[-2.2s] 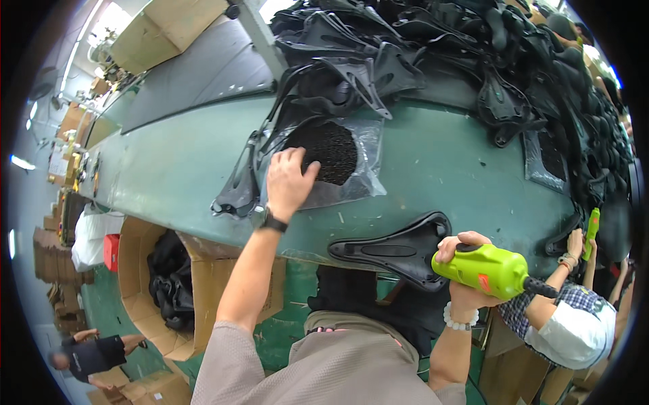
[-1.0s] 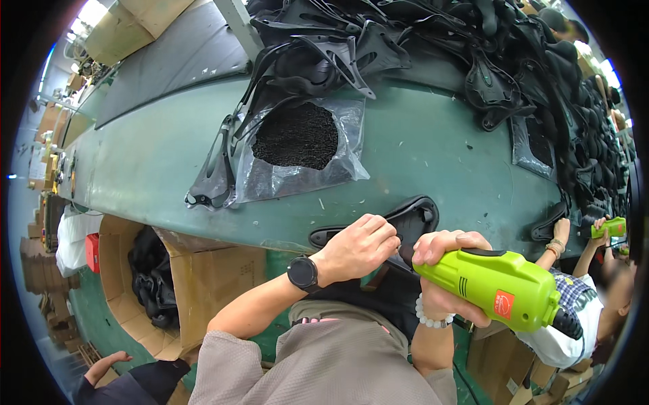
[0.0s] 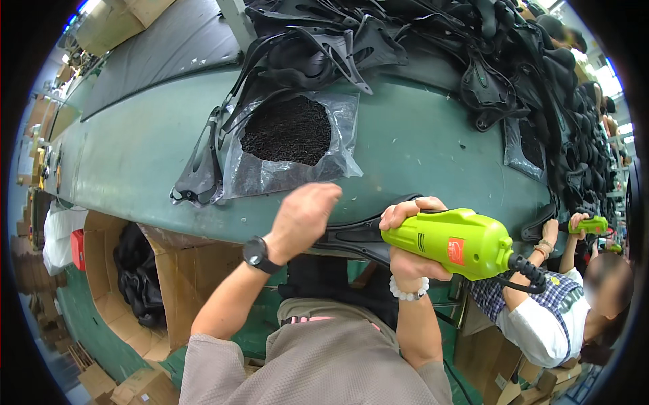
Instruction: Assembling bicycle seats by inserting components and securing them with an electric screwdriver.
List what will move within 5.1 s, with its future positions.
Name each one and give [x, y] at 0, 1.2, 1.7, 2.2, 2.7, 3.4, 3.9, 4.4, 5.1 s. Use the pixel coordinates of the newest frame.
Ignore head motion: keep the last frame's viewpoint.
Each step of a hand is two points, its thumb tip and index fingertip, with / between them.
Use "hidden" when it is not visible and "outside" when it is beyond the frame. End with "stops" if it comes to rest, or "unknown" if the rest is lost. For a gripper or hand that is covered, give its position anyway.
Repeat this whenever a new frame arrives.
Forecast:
lime green electric screwdriver: [446, 240] [449, 265] [434, 274] [417, 285] [474, 285] [500, 299] [494, 291] [500, 284] [483, 230]
left hand: [334, 203]/[335, 196] [369, 252]/[368, 232] [356, 251]/[363, 238] [355, 251]/[363, 236] [300, 156]/[290, 157] [290, 150]/[288, 144] [395, 254]/[394, 244] [283, 138]/[266, 121] [361, 203]/[360, 199]
right hand: [438, 276]/[420, 199] [439, 289]/[425, 226] [441, 333]/[403, 227] [385, 283]/[377, 242] [500, 328]/[462, 227] [511, 347]/[503, 240] [492, 355]/[497, 243] [492, 344]/[499, 231] [485, 289]/[466, 184]

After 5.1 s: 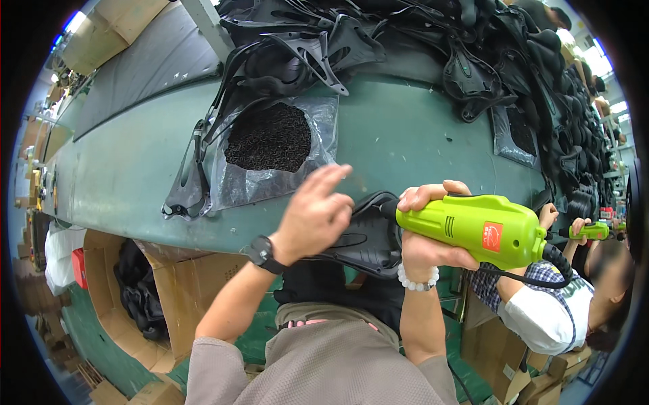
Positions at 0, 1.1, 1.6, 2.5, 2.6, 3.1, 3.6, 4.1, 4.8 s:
lime green electric screwdriver: [469, 227] [446, 229] [487, 261] [492, 287] [487, 300] [467, 298] [454, 308] [451, 289] [497, 317]
left hand: [345, 206]/[344, 202] [371, 226]/[368, 223] [374, 229]/[375, 222] [347, 209]/[345, 177] [281, 151]/[270, 130] [254, 144]/[247, 146] [380, 247]/[375, 243] [379, 239]/[376, 236] [383, 248]/[371, 248]
right hand: [474, 288]/[448, 179] [450, 279]/[414, 171] [495, 326]/[478, 212] [506, 340]/[490, 239] [499, 351]/[476, 256] [481, 347]/[444, 253] [451, 363]/[422, 268] [413, 296]/[409, 261] [506, 365]/[511, 277]

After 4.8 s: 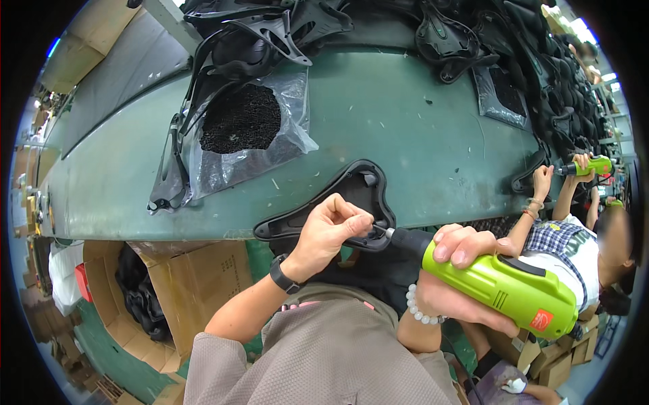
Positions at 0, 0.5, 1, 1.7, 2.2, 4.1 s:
lime green electric screwdriver: [495, 285] [497, 283] [480, 262] [453, 274] [488, 261] [432, 149]
left hand: [364, 217]/[353, 218] [372, 218]/[368, 224] [366, 213]/[375, 198] [372, 215]/[369, 209] [379, 223]/[373, 216] [354, 191]/[354, 159]
right hand: [511, 341]/[506, 236] [506, 348]/[509, 237] [492, 317]/[464, 217] [433, 309]/[421, 231] [500, 326]/[469, 213] [432, 167]/[390, 124]

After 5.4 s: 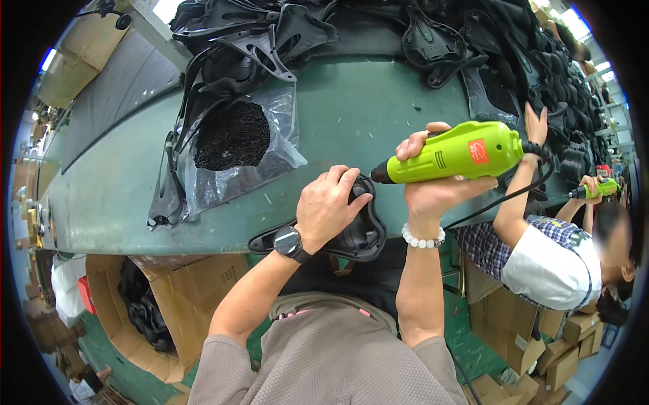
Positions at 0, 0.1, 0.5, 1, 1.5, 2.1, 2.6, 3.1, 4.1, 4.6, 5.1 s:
lime green electric screwdriver: [452, 154] [449, 151] [442, 149] [430, 132] [382, 139] [382, 136] [381, 128] [430, 134] [416, 131] [420, 128] [482, 160]
left hand: [366, 197]/[355, 171] [366, 197]/[355, 170] [365, 196]/[355, 171] [364, 196]/[355, 170] [363, 196]/[352, 172] [365, 200]/[353, 178] [365, 198]/[353, 174] [366, 197]/[355, 170] [364, 197]/[357, 170] [366, 198]/[357, 171] [381, 212]/[375, 187]
right hand: [501, 186]/[433, 131] [500, 177]/[427, 128] [485, 160]/[411, 129] [473, 151]/[406, 108] [398, 154]/[351, 120] [413, 151]/[351, 119] [417, 141]/[350, 113] [475, 139]/[397, 111] [468, 143]/[376, 112] [472, 136]/[393, 107] [536, 177]/[465, 121]

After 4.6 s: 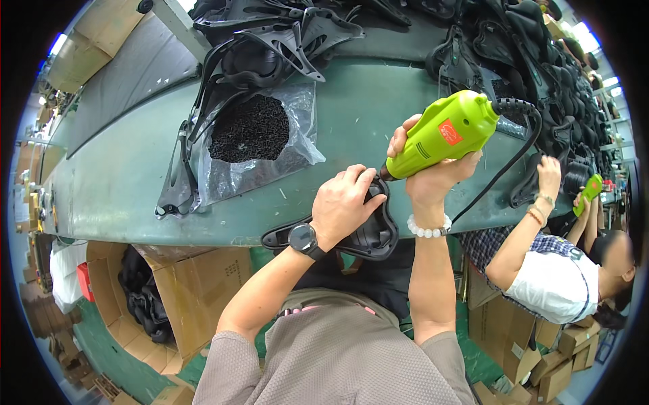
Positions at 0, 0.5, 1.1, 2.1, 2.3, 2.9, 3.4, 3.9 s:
lime green electric screwdriver: [440, 136] [496, 170] [503, 201] [497, 240] [489, 229] [455, 211] stops
left hand: [380, 199]/[373, 172] [395, 213]/[392, 188] [383, 231]/[379, 224] [404, 274]/[403, 271] [375, 238]/[379, 230] [385, 124]/[387, 113] [501, 117]/[498, 105] [503, 106]/[500, 103]
right hand: [489, 146]/[415, 113] [544, 189]/[484, 133] [543, 210]/[510, 170] [522, 237]/[496, 219] [516, 237]/[486, 215] [478, 209]/[444, 202] stops

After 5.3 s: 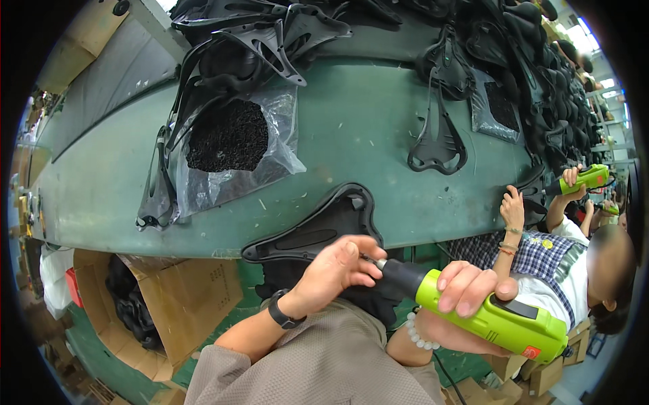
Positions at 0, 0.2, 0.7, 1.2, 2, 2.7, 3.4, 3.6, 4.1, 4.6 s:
lime green electric screwdriver: [487, 317] [496, 290] [447, 187] [426, 183] [423, 185] [467, 213] [453, 223] [454, 220] [440, 206] [454, 206]
black bicycle saddle: [322, 228] [329, 235] [332, 236] [331, 236] [331, 237] [330, 233] [307, 232] [313, 232] [297, 228] [148, 220]
left hand: [362, 248]/[374, 249] [353, 210]/[345, 187] [352, 193]/[348, 182] [352, 192]/[348, 182] [352, 193]/[348, 182] [315, 255]/[298, 206] [305, 272]/[272, 210] [306, 273]/[274, 212] [283, 267]/[244, 214] [184, 247]/[152, 230]
right hand: [515, 357]/[505, 291] [521, 336]/[512, 253] [496, 230]/[420, 148] [462, 211]/[384, 148] [425, 194]/[387, 161] [504, 238]/[453, 185] [451, 253]/[438, 201] [453, 251]/[440, 196] [440, 231]/[436, 182] [466, 227]/[452, 181]

